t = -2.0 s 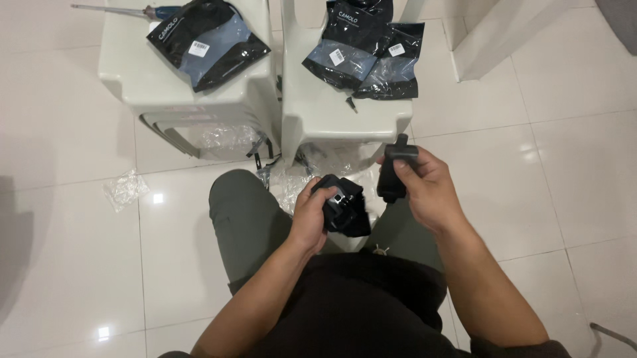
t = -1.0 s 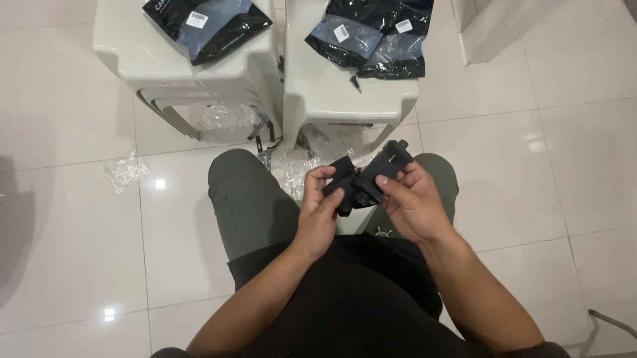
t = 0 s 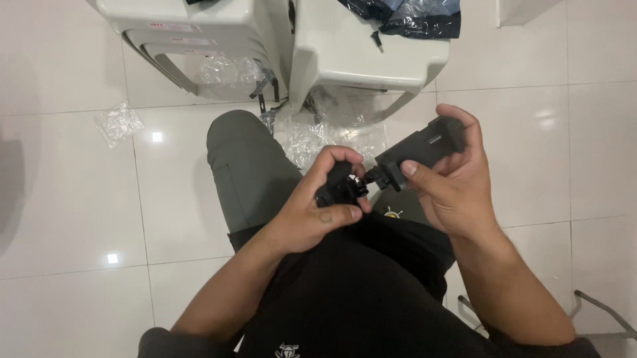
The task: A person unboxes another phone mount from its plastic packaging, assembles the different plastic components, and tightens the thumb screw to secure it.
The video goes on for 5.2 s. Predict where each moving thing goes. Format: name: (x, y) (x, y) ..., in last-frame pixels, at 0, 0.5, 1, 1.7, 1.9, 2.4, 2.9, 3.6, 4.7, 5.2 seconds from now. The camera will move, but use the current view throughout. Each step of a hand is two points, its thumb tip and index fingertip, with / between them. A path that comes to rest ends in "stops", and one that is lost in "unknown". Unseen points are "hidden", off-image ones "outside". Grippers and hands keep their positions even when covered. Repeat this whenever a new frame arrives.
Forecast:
black phone clamp: (420, 152) (422, 160) (420, 162) (405, 169) (409, 175) (412, 179) (411, 173) (406, 160) (418, 154) (392, 128)
black strap mount: (340, 188) (338, 183) (335, 181) (338, 202) (335, 197) (345, 189) (348, 182) (349, 175) (350, 178) (342, 181)
left hand: (362, 223)/(361, 166) (359, 214)/(360, 167) (352, 205)/(351, 160) (341, 160)/(358, 181) (344, 193)/(353, 171) (352, 171)/(346, 180) (344, 160)/(343, 171) (345, 153)/(344, 161) (316, 131)/(373, 137) (353, 155)/(375, 148)
right hand: (408, 175)/(443, 125) (405, 177)/(445, 130) (409, 174)/(448, 132) (404, 197)/(401, 170) (405, 201)/(399, 180) (408, 197)/(390, 181) (404, 192)/(387, 180) (401, 182)/(384, 167) (413, 179)/(398, 162) (396, 151)/(397, 92)

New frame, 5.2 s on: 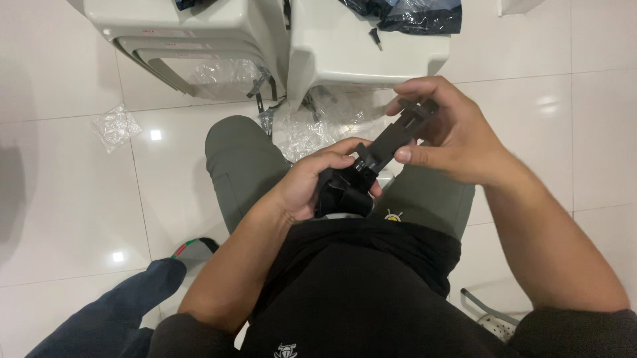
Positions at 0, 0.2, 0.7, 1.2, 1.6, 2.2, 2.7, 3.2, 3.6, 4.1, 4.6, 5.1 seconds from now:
black phone clamp: (395, 136) (390, 136) (354, 100) (333, 81) (336, 78) (346, 111) (361, 130) (370, 140) (380, 165) (380, 163) (377, 164) (379, 173)
black strap mount: (344, 191) (343, 189) (332, 153) (318, 125) (321, 123) (333, 176) (347, 193) (355, 201) (363, 224) (363, 221) (363, 227) (359, 234)
black thumb screw: (375, 38) (375, 38) (375, 38) (382, 24) (365, 72) (383, 156) (386, 185) (392, 203) (392, 236) (398, 225) (397, 235) (394, 238)
left hand: (355, 165)/(377, 156) (353, 170)/(375, 160) (334, 130)/(349, 122) (315, 108)/(333, 101) (320, 107)/(334, 101) (328, 156)/(347, 136) (344, 178)/(360, 155) (353, 190)/(364, 165) (359, 211)/(366, 185) (364, 212)/(371, 184) (360, 215)/(365, 185) (360, 222)/(374, 198)
right hand: (400, 161)/(400, 99) (399, 161)/(407, 98) (399, 96)/(404, 72) (378, 50)/(376, 39) (370, 86)/(370, 67) (392, 173)/(394, 162) (399, 200)/(393, 196) (406, 214)/(399, 209) (398, 239)/(397, 229) (401, 233)/(406, 221) (397, 241)/(408, 229) (388, 250)/(405, 232)

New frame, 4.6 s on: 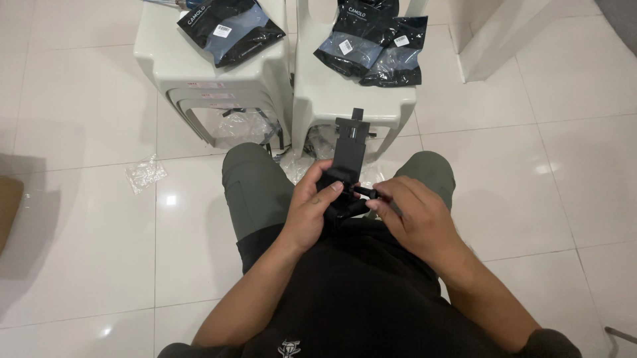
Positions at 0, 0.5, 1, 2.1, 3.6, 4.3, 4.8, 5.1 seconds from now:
right hand: (370, 205)/(376, 194) (363, 213)/(376, 201) (365, 215)/(365, 189) (369, 201)/(377, 194) (366, 204)/(367, 196) (366, 204)/(368, 190) (362, 198)/(366, 205) (358, 206)/(372, 198)

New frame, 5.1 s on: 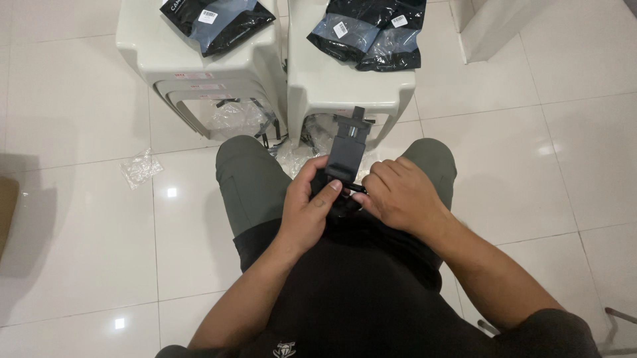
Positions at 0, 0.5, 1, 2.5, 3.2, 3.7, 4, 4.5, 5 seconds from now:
black phone clamp: (347, 149) (351, 150) (351, 154) (366, 129) (356, 135) (359, 127) (345, 114) (341, 99) (349, 103)
black strap mount: (337, 198) (334, 199) (333, 202) (331, 171) (323, 145) (327, 147) (316, 131) (327, 125) (327, 141)
black and blue CAMOLO zip pouch: (218, 20) (218, 20) (218, 20) (218, 20) (218, 20) (218, 20) (218, 20) (220, 16) (259, 40)
left hand: (337, 187)/(338, 165) (337, 189)/(339, 164) (337, 192)/(338, 167) (346, 187)/(343, 177) (326, 147)/(323, 131) (334, 150)/(330, 135) (325, 140)/(315, 123) (268, 58)/(250, 16) (273, 83)/(276, 75)
right hand: (355, 200)/(369, 191) (356, 207)/(369, 195) (363, 201)/(369, 208) (359, 127)/(347, 157) (361, 148)/(354, 148) (360, 130)/(347, 140) (361, 123)/(341, 131) (333, 127)/(340, 116) (341, 134)/(344, 124)

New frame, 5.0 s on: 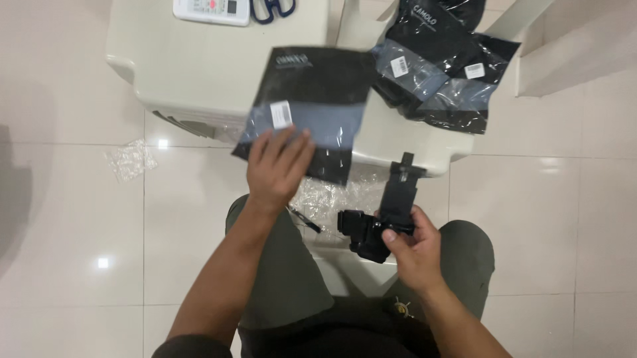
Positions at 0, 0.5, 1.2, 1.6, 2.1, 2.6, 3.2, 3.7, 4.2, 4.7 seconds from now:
black phone clamp: (400, 193) (423, 224) (441, 272) (436, 280) outside (591, 357) (397, 275) (385, 285) hidden hidden
black strap mount: (365, 235) (393, 284) hidden hidden outside outside (403, 301) hidden hidden hidden
black and blue CAMOLO zip pouch: (307, 112) (366, 255) (398, 339) (393, 324) (393, 284) (391, 317) (389, 324) (401, 314) (387, 304) (391, 287)
left hand: (311, 154)/(317, 148) (356, 317)/(371, 303) (366, 332)/(386, 317) (364, 283)/(363, 291) (361, 279)/(373, 244) (366, 303)/(394, 270) (381, 317)/(387, 278) (378, 319)/(392, 271) (375, 319)/(387, 273) (391, 303)/(396, 300)
right hand: (384, 236)/(389, 214) (414, 269)/(415, 247) (431, 317)/(439, 295) (422, 319)/(433, 299) outside outside/(521, 347) (389, 313)/(399, 274) (393, 302)/(383, 281) (387, 283)/(389, 282) (407, 286)/(406, 287)

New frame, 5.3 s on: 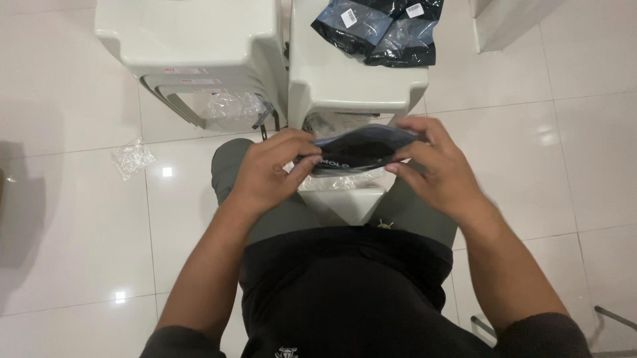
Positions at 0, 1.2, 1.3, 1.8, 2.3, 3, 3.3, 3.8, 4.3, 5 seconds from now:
black and blue CAMOLO zip pouch: (356, 152) (353, 183) (351, 184) (348, 186) (349, 193) (352, 203) (350, 205) (349, 204) (350, 202) (348, 198)
left hand: (319, 162)/(323, 160) (310, 165)/(305, 158) (307, 161)/(309, 162) (327, 176)/(317, 164) (333, 181)/(333, 178) (347, 191)/(350, 188) (346, 192)/(353, 189) (348, 194)/(355, 193) (344, 189)/(347, 188) (337, 184)/(337, 181)
right hand: (389, 170)/(397, 162) (410, 169)/(407, 172) (409, 172)/(406, 169) (394, 178)/(393, 180) (382, 188)/(384, 185) (370, 196)/(368, 195) (360, 197)/(359, 193) (353, 199)/(354, 192) (357, 191)/(356, 193) (370, 190)/(374, 189)

